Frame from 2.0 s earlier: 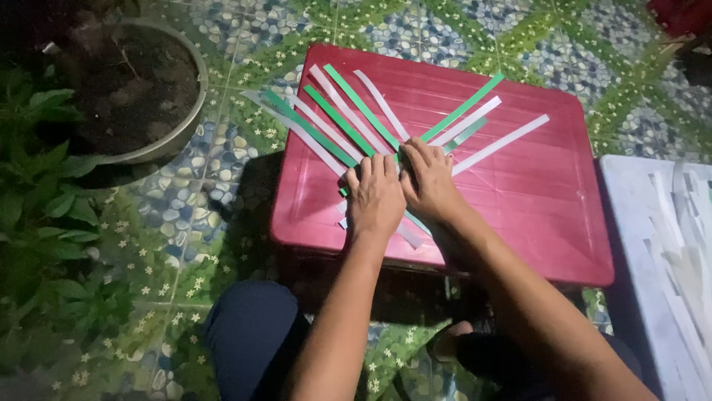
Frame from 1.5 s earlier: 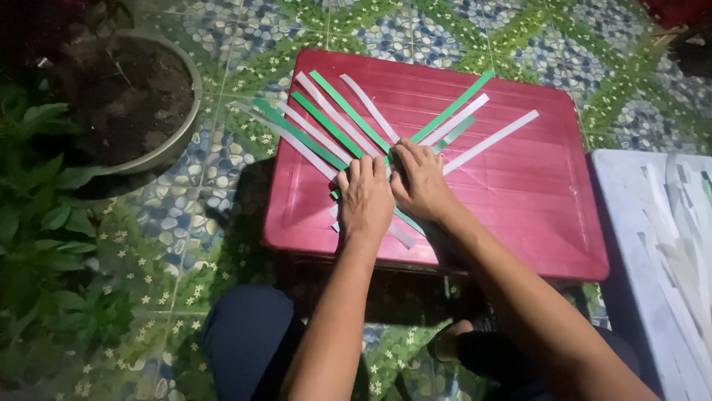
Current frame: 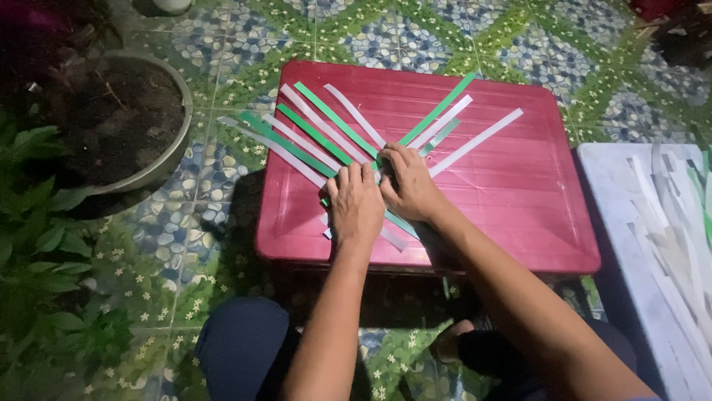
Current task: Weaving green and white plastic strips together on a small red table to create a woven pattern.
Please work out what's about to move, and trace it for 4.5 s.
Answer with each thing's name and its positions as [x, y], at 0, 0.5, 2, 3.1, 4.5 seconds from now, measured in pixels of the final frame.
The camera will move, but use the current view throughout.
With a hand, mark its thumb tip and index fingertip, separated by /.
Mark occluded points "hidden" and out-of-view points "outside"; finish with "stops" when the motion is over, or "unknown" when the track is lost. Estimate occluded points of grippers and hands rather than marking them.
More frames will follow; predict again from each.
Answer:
bright green plastic strip: [408, 137] [408, 138] [411, 135] [411, 140] [393, 135]
white plastic strip: [417, 143] [416, 143] [399, 160] [376, 161] [376, 161]
dark green plastic strip: [428, 147] [427, 146] [405, 167] [388, 171] [388, 171]
bunch of green and white strips: [353, 159] [352, 159] [379, 178] [376, 175] [365, 170]
left hand: [373, 182]/[367, 169] [375, 181]/[368, 170] [367, 179]/[371, 158] [405, 229]/[399, 196] [393, 237]/[384, 219]
right hand: [382, 179]/[378, 156] [382, 179]/[379, 156] [408, 211]/[410, 185] [403, 223]/[403, 194] [386, 193]/[381, 158]

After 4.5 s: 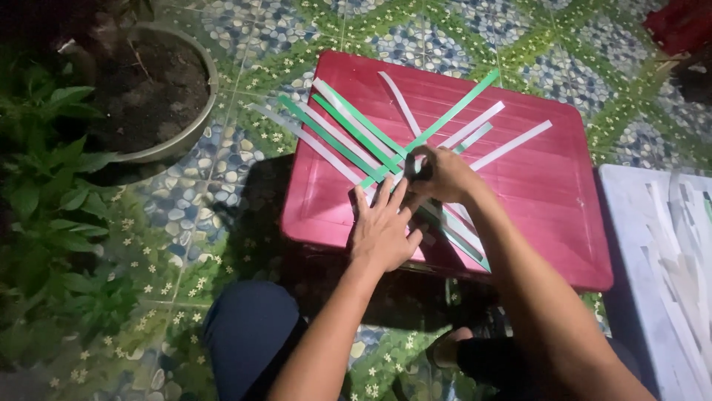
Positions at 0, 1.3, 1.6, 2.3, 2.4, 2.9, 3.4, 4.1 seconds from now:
bright green plastic strip: [428, 134] [451, 140] [451, 139] [431, 146] [430, 146] [423, 144] [416, 149] [446, 110]
curved white plastic strip: [418, 135] [418, 135] [418, 135] [418, 135] [418, 135] [418, 135] [418, 135] [406, 119]
left hand: [417, 233]/[407, 215] [424, 228]/[413, 209] [423, 228]/[412, 207] [429, 227]/[424, 192] [429, 227]/[425, 192] [426, 225]/[426, 188] [426, 224]/[427, 186] [426, 224]/[418, 206]
right hand: [411, 190]/[410, 156] [407, 191]/[410, 157] [409, 191]/[406, 158] [483, 120]/[488, 107] [480, 120]/[501, 99] [465, 115]/[490, 86] [460, 119]/[475, 81] [415, 140]/[412, 128]

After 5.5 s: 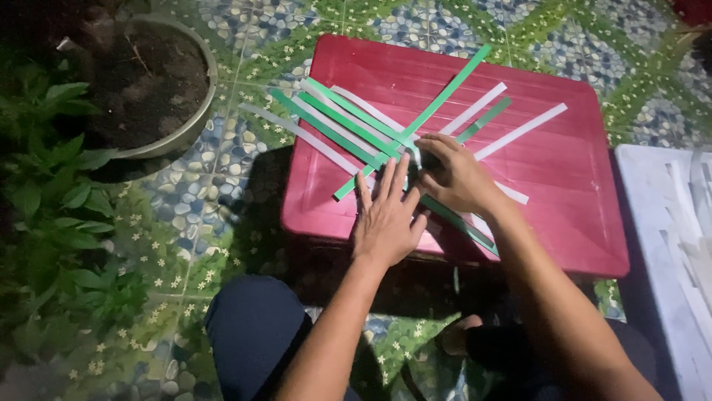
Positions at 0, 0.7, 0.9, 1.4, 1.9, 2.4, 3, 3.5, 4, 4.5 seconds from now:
white plastic strip: [447, 130] [429, 147] [435, 144] [434, 144] stops
dark green plastic strip: [464, 136] [446, 152] [449, 152] [444, 154] [443, 154] [444, 152] [449, 150] [447, 152] [435, 159] [435, 159]
long white plastic strip: [481, 155] [462, 169] [466, 168] [463, 169] [461, 169] [462, 169] [466, 170] stops
translucent white plastic strip: [339, 160] [327, 164] [328, 163] [330, 165] [345, 159] [351, 157] stops
curved white plastic strip: [414, 136] [418, 152] [424, 150] [439, 166] [415, 146] [417, 144] [421, 146] stops
bunch of green and white strips: [395, 148] [392, 165] [392, 164] [376, 154] [374, 153] [374, 152] [391, 161] [387, 161] [395, 172] [403, 171]
left hand: [425, 215]/[417, 191] [384, 203]/[350, 173] [383, 203]/[348, 172] [363, 210]/[350, 171] [375, 221]/[358, 169] [387, 211]/[365, 169] [396, 209]/[372, 170] [395, 212]/[375, 170] [396, 207]/[372, 173] [398, 207]/[378, 173]
right hand: [424, 179]/[414, 144] [395, 201]/[407, 163] [390, 201]/[397, 165] [373, 206]/[386, 165] [380, 192]/[386, 168] [383, 189]/[390, 166] [402, 185]/[399, 169] [399, 183]/[391, 173] [442, 196]/[432, 187] [445, 209]/[426, 196]

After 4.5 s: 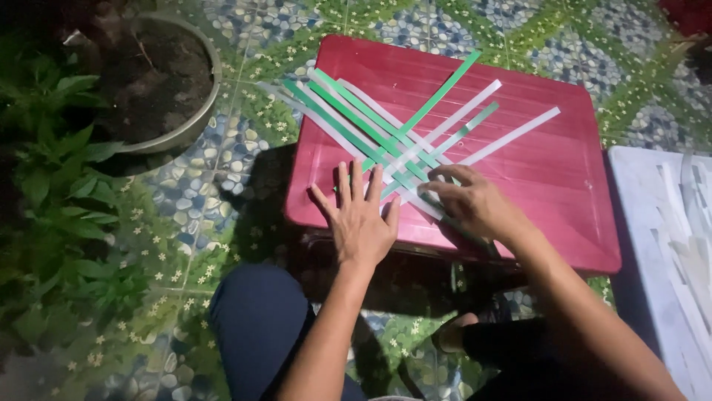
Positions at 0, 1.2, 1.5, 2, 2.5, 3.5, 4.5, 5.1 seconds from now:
bright green plastic strip: [408, 126] [424, 136] [429, 142] [437, 143] [476, 148] [494, 142] stops
white plastic strip: [429, 138] [444, 153] [447, 161] [456, 162] [495, 169] [538, 147] stops
dark green plastic strip: [434, 155] [442, 172] [445, 179] [444, 183] [483, 182] [563, 156] stops
long white plastic strip: [465, 163] [490, 190] [484, 198] [484, 200] [518, 206] [593, 183] stops
translucent white plastic strip: [356, 154] [369, 170] [372, 176] [378, 175] [399, 161] [372, 159] [392, 148] [404, 153]
curved white plastic strip: [423, 144] [431, 152] [437, 161] [443, 161] [478, 162] [503, 138] stops
bunch of green and white strips: [403, 159] [416, 172] [416, 177] [420, 176] [445, 171] [457, 168] [457, 158] [457, 159]
left hand: [397, 200]/[378, 167] [494, 272]/[489, 234] [484, 278]/[490, 242] [475, 280]/[488, 252] [468, 267]/[469, 253] [406, 271]/[400, 258] [402, 285]/[395, 274] [402, 300]/[394, 288]
right hand: [442, 204]/[424, 191] [480, 190]/[477, 180] [474, 195]/[468, 189] [469, 188]/[456, 176] [484, 206]/[477, 187] [430, 213]/[427, 198] [413, 198]/[416, 200] [414, 203]/[420, 207]

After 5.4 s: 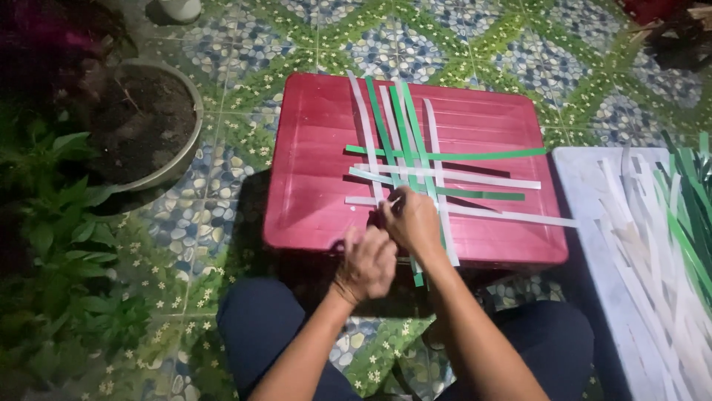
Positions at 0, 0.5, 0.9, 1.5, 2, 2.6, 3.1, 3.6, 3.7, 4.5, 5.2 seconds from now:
bright green plastic strip: [445, 157] [447, 162] [449, 160] [454, 169] [457, 169] [458, 173] [475, 177] [513, 195] [511, 194] [457, 150] [454, 125]
translucent white plastic strip: [374, 170] [371, 163] [369, 160] [367, 154] stops
curved white plastic strip: [439, 180] [439, 180] [439, 180] [439, 180] [439, 180] [439, 180] [439, 180] [439, 180] [439, 180] [439, 180] [441, 107]
bunch of green and white strips: [412, 178] [403, 140] [403, 140] [412, 184] [413, 183] [410, 181] [413, 179] [421, 179] [420, 178] [417, 176] [407, 181]
left hand: [388, 262]/[392, 245] [378, 187]/[372, 147] [375, 189]/[374, 172] [370, 190]/[373, 171] [370, 191]/[370, 177] [369, 190]/[370, 178] [368, 190]/[369, 178] [369, 189]/[371, 169] [369, 189]/[372, 166] stops
right hand: [384, 204]/[390, 205] [383, 168]/[378, 156] [383, 153]/[377, 149] [383, 145]/[387, 133] [379, 139]/[387, 134] [377, 124]/[383, 123] [384, 122]/[390, 122] [374, 129]/[384, 133] [374, 130]/[379, 134] [371, 143]/[368, 136] [418, 152]/[421, 127]

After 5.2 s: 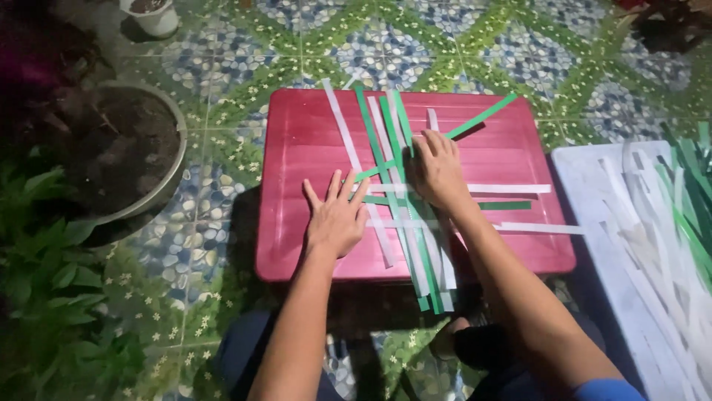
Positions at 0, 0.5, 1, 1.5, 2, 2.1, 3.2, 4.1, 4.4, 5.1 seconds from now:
bright green plastic strip: [447, 136] [462, 158] [470, 174] [471, 176] [447, 174] stops
white plastic strip: [472, 188] [480, 187] [483, 191] [481, 191] [455, 190] stops
translucent white plastic strip: [357, 170] [353, 182] [365, 178] [356, 179] [353, 176] [356, 173] [380, 206] [376, 213] stops
curved white plastic strip: [434, 125] [438, 147] [441, 152] [437, 150] [440, 197] stops
left hand: [363, 210]/[368, 182] [367, 206]/[366, 184] [390, 218]/[392, 188] [399, 219]/[381, 177] [391, 214]/[373, 178] [392, 214]/[374, 178] [376, 208]/[368, 178] [378, 210]/[373, 181] stops
right hand: [412, 166]/[413, 139] [415, 167]/[421, 170] [418, 169]/[423, 176] [416, 171]/[420, 172] [413, 251]/[401, 237] [414, 254]/[400, 238] [395, 301]/[394, 292] [385, 244]/[390, 216] [382, 245]/[385, 216] [381, 250]/[382, 214]

